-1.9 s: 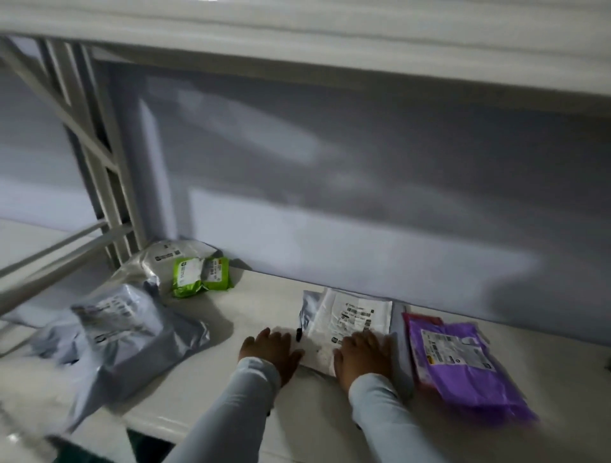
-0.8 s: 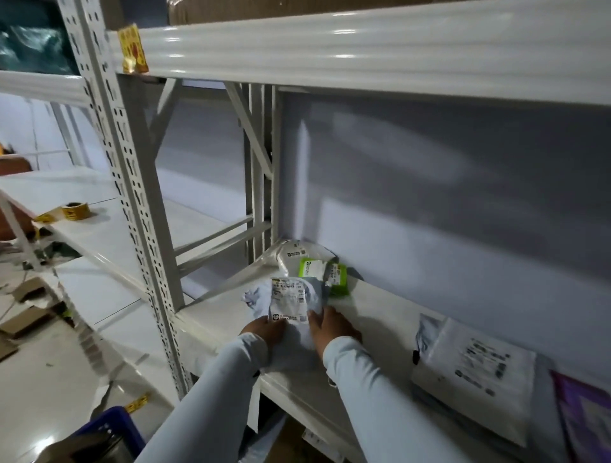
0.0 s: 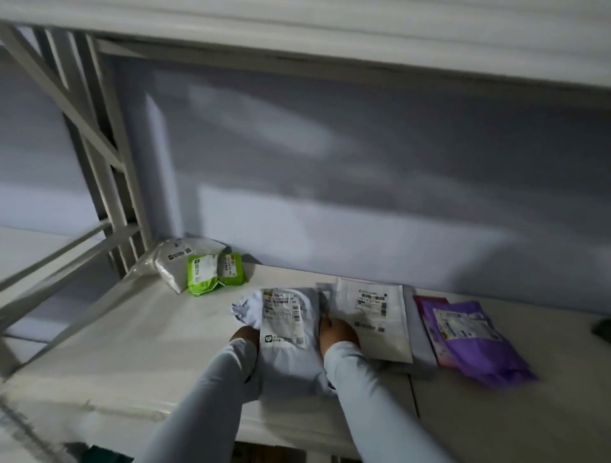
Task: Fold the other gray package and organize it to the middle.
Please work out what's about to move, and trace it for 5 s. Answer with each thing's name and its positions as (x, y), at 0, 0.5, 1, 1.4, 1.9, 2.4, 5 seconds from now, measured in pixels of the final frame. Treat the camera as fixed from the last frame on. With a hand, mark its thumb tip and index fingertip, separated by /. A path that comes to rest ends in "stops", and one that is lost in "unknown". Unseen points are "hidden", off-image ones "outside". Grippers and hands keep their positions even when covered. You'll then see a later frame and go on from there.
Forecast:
bulky gray plastic package: (286, 339) (281, 340) (275, 344) stops
left hand: (252, 326)/(242, 324) (240, 332)/(231, 339) (235, 340)/(222, 343) (231, 292)/(226, 294) (283, 317)/(274, 290) (283, 307)/(271, 282) (259, 330)/(250, 303)
right hand: (329, 313)/(328, 329) (324, 337)/(329, 338) (326, 339)/(328, 341) (324, 300)/(331, 300) (287, 311)/(285, 288) (286, 308)/(291, 285) (305, 313)/(302, 310)

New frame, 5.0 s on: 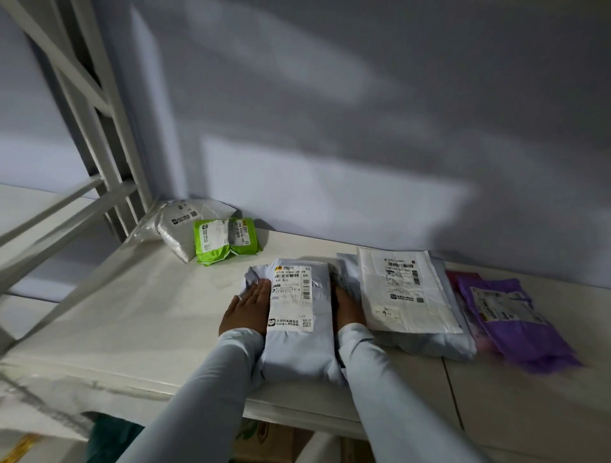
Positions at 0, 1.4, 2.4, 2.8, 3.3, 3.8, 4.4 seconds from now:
bulky gray plastic package: (296, 318) (292, 327) (300, 322) (300, 321) (299, 316) (288, 307) (314, 280)
left hand: (279, 306)/(267, 275) (290, 257)/(299, 251) (287, 263)/(289, 260) (280, 259)/(281, 258) (277, 266)/(277, 256) (331, 356)/(303, 318) (341, 335)/(317, 300)
right hand: (329, 288)/(325, 284) (275, 300)/(271, 280) (310, 263)/(311, 267) (323, 260)/(329, 273) (322, 281)/(334, 262) (332, 285)/(335, 276) (336, 273)/(330, 256)

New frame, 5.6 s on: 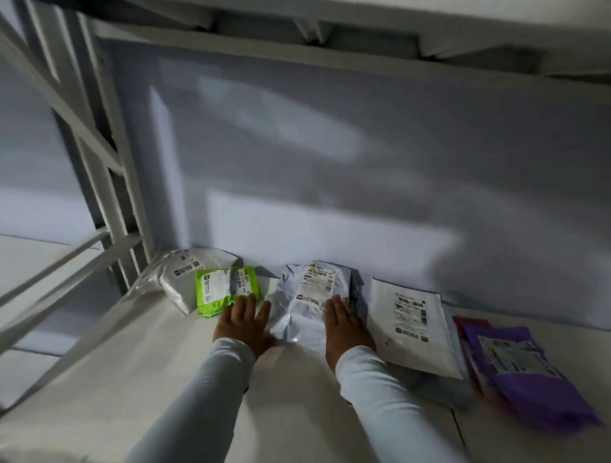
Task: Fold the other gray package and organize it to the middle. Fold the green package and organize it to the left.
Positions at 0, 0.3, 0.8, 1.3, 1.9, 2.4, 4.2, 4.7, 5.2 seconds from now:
small green package: (227, 288) (227, 286) (223, 273) (290, 343) (380, 423) (394, 447) (400, 448) (397, 447) (389, 449)
left hand: (279, 342)/(265, 299) (240, 318)/(250, 297) (212, 313)/(222, 285) (249, 395)/(281, 371) (344, 388)/(341, 410) (344, 412)/(331, 402) unknown
right hand: (332, 330)/(330, 294) (335, 330)/(332, 293) (328, 332)/(331, 294) (308, 324)/(313, 329) (421, 397)/(408, 404) (435, 429)/(442, 409) (337, 460)/(331, 408) (369, 438)/(362, 401) (394, 432)/(389, 397)

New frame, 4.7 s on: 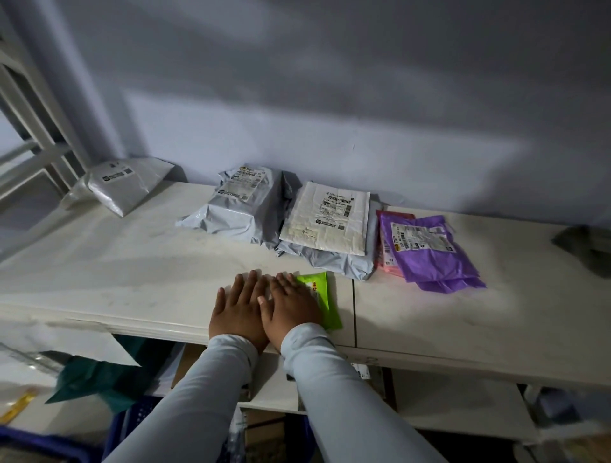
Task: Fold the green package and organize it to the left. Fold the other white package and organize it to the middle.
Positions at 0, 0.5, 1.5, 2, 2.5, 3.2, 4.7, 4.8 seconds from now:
small green package: (291, 303) (285, 305) (252, 279) (231, 260) (224, 258) stops
glossy white bubble mailer: (121, 183) (121, 183) (121, 183) (121, 183) (123, 179) (130, 190) (317, 300) (319, 299)
right hand: (261, 293)/(271, 274) (290, 292)/(297, 270) (248, 298)/(234, 273) (225, 278)/(220, 256) (230, 281)/(221, 256) (229, 279)/(221, 254) (364, 286)/(373, 298) (369, 288)/(382, 293)

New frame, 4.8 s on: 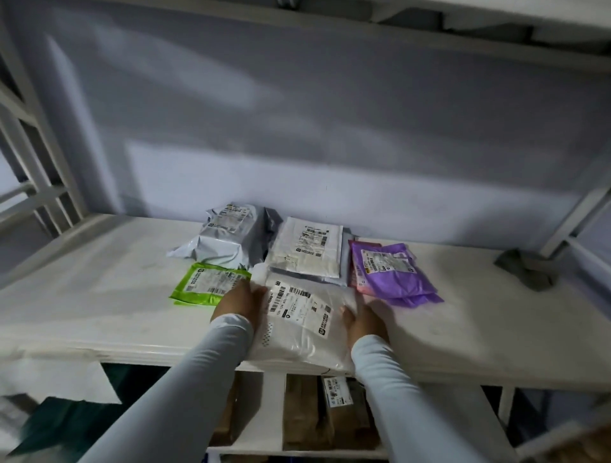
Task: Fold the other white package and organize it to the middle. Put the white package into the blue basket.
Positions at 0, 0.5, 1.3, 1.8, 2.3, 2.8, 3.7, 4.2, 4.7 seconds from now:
glossy white bubble mailer: (302, 321) (304, 321) (303, 322) (304, 325) (303, 324) (303, 323) (313, 320) (295, 290) (181, 320)
left hand: (264, 288)/(252, 292) (296, 319)/(297, 292) (303, 321)/(299, 294) (299, 324)/(277, 288) (299, 317)/(283, 293) (299, 315)/(291, 284) (278, 288)/(279, 288) (234, 280)/(238, 282) (114, 345)/(116, 337)
right hand: (345, 305)/(357, 310) (298, 325)/(295, 307) (305, 318)/(301, 297) (309, 317)/(336, 292) (306, 319)/(307, 293) (305, 319)/(314, 290) (345, 292)/(348, 288) (338, 286)/(338, 289) (244, 305)/(241, 310)

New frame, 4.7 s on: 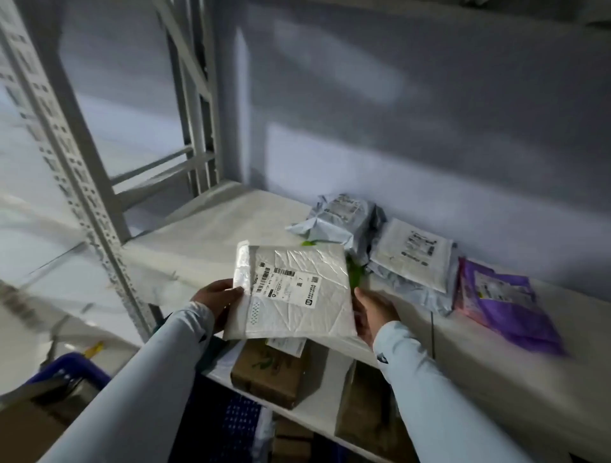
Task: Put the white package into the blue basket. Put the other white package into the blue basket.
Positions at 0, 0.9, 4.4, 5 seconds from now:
glossy white bubble mailer: (291, 290) (170, 425) hidden hidden
left hand: (241, 295)/(242, 289) (118, 426)/(126, 416) unknown
right hand: (351, 293)/(346, 298) (215, 430)/(213, 429) (228, 430)/(232, 426) (395, 317)/(389, 314)

